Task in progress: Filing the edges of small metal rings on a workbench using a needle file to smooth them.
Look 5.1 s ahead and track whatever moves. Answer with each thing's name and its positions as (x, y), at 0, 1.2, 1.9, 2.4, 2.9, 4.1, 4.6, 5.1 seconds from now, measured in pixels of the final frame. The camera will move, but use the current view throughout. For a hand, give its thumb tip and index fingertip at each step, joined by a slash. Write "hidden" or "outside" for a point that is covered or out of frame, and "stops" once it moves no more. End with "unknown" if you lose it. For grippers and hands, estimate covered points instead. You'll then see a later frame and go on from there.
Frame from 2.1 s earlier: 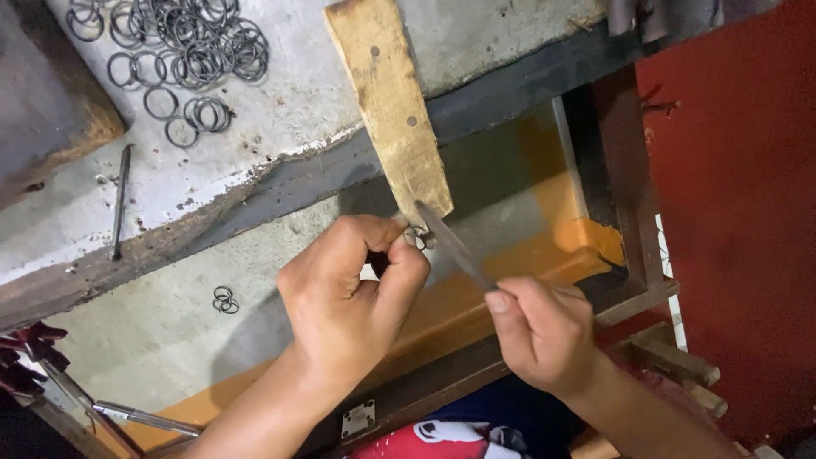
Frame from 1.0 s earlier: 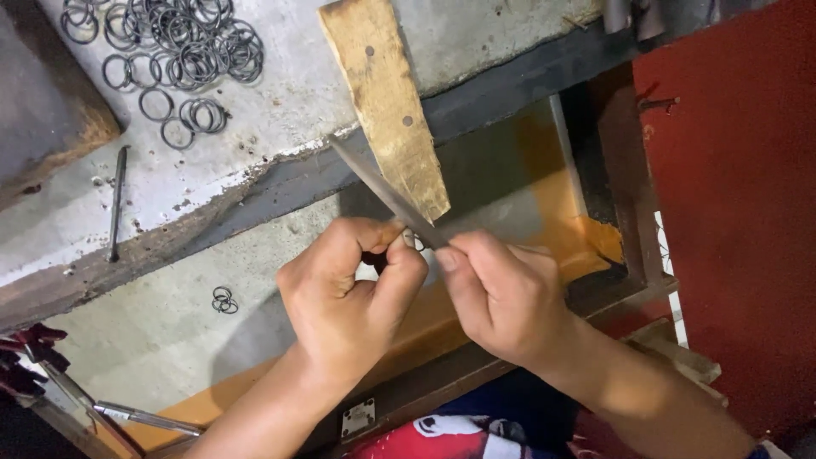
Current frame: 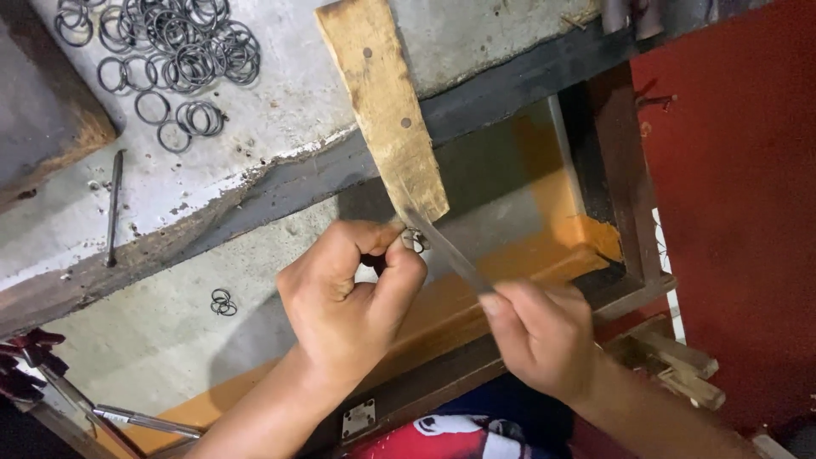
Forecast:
flat metal hand file: (453, 252) (409, 216) (402, 207) (400, 199) (431, 189) (436, 209) (412, 218) (380, 199)
right hand: (490, 300)/(492, 306) (464, 273)/(465, 277) (460, 278)/(443, 230) (416, 272)/(423, 247) (440, 268)/(441, 242) (463, 277)/(462, 238) (453, 282)/(447, 233) (439, 267)/(421, 225)

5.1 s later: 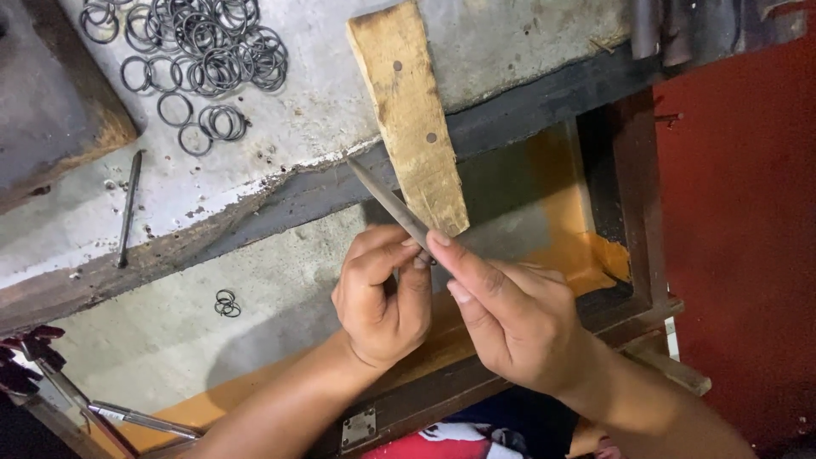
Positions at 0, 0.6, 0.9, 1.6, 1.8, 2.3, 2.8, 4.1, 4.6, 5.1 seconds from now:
flat metal hand file: (400, 212) (468, 250) (448, 244) (460, 233) (461, 234) (464, 253) (448, 234) (482, 278) (461, 283) (461, 267)
small set of interlinked dark metal rings: (426, 256) (420, 285) (435, 273) (425, 261) (411, 249) (430, 283) (425, 252) stops
left hand: (417, 253)/(407, 249) (400, 279)/(409, 273) (413, 283)/(420, 262) (408, 268)/(408, 258) (401, 263)/(403, 254) (413, 283)/(423, 274) (401, 249)/(415, 240) (416, 255)/(408, 245) stops
right hand: (456, 283)/(442, 241) (459, 335)/(461, 292) (453, 288)/(458, 266) (490, 300)/(490, 246) (489, 302)/(491, 249) (495, 322)/(491, 269) (483, 303)/(477, 251) (522, 339)/(513, 312) (497, 335)/(487, 301) (502, 321)/(491, 285)

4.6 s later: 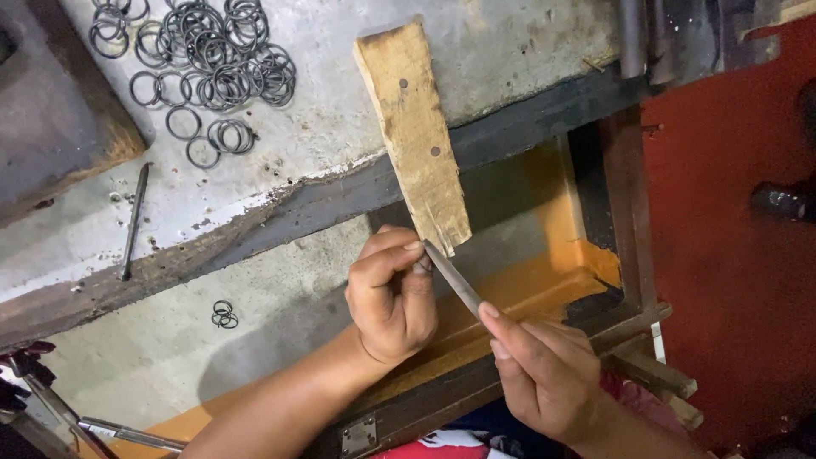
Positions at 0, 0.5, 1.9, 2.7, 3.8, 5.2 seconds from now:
flat metal hand file: (464, 291) (464, 276) (471, 282) (416, 236) (397, 225) (472, 276)
right hand: (500, 341)/(490, 308) (504, 327)/(494, 293) (517, 333)/(504, 296) (474, 291)/(460, 263) (462, 279)/(441, 245) (519, 329)/(506, 295)

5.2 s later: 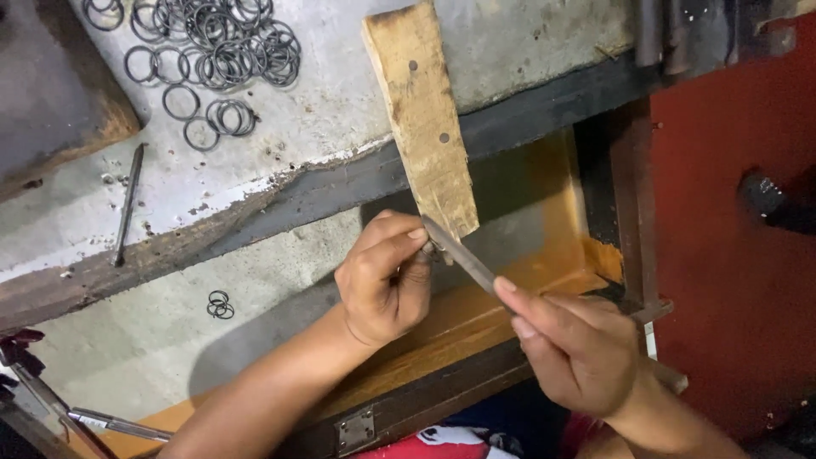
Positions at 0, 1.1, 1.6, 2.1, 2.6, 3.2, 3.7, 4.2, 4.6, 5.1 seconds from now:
flat metal hand file: (474, 266) (457, 236) (460, 231) (456, 268) (499, 285) (527, 436) (516, 374) outside outside (489, 380)
small set of interlinked dark metal rings: (428, 246) (431, 246) (430, 246) (445, 315) (480, 366) outside outside outside outside outside
left hand: (422, 243)/(418, 240) (423, 242)/(419, 240) (426, 244)/(417, 239) (432, 310)/(434, 302) (466, 383)/(468, 366) outside outside outside outside (474, 454)/(448, 418)
right hand: (522, 320)/(510, 286) (515, 292)/(500, 258) (519, 291)/(505, 250) (457, 334)/(467, 310) (501, 365)/(494, 349) outside outside/(510, 451) outside outside outside/(483, 433)

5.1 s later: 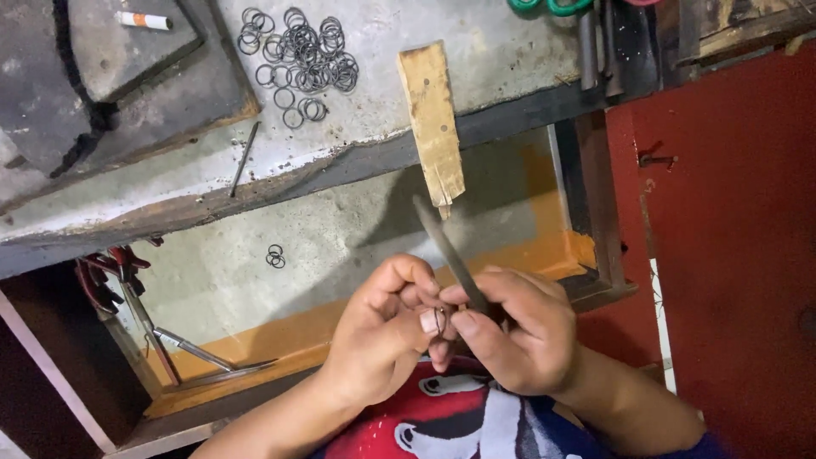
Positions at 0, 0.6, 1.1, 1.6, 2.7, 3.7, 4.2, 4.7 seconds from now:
flat metal hand file: (451, 258) (470, 214) (457, 202) (457, 230) (460, 233) (463, 242) (482, 214) (481, 239)
small set of interlinked dark metal rings: (441, 317) (457, 291) (427, 213) (429, 206) (435, 207) (434, 199) (438, 212) (430, 202)
left hand: (443, 318)/(429, 298) (456, 315)/(437, 291) (425, 221)/(417, 230) (420, 210)/(423, 218) (435, 212)/(412, 224) (432, 209)/(428, 198) (433, 219)/(434, 208) (427, 211)/(422, 202)
right hand: (461, 313)/(447, 294) (471, 283)/(469, 290) (480, 257)/(472, 219) (478, 282)/(476, 250) (483, 282)/(480, 251) (485, 290)/(483, 263) (498, 268)/(498, 234) (497, 288)/(498, 256)

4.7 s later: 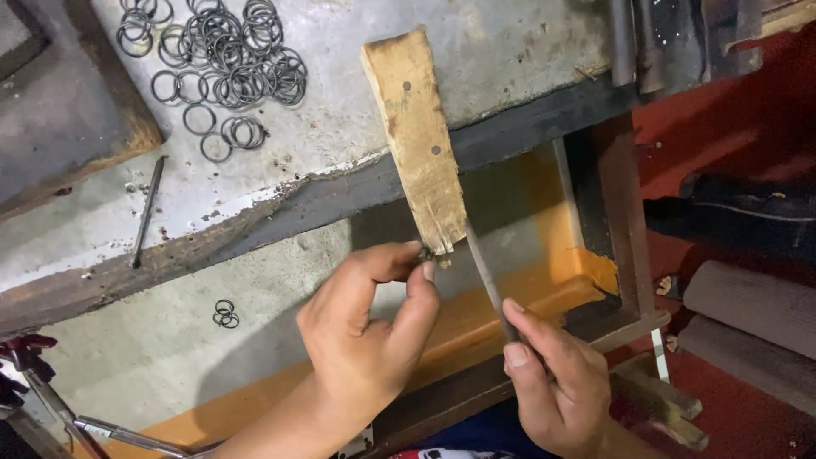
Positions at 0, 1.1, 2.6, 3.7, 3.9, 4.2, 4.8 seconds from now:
flat metal hand file: (490, 283) (485, 283) (498, 289) (501, 289) (505, 282) (502, 283) (509, 284)
small set of interlinked dark metal rings: (425, 254) (434, 273) (437, 265) stops
left hand: (421, 266)/(414, 255) (440, 282)/(429, 264) (439, 282)/(425, 264) (448, 279)/(432, 256) stops
right hand: (517, 349)/(513, 305) (504, 349)/(506, 296) (552, 315)/(533, 295) (546, 309)/(529, 291) (554, 305)/(536, 285) (551, 307)/(532, 286) (570, 302)/(541, 280)

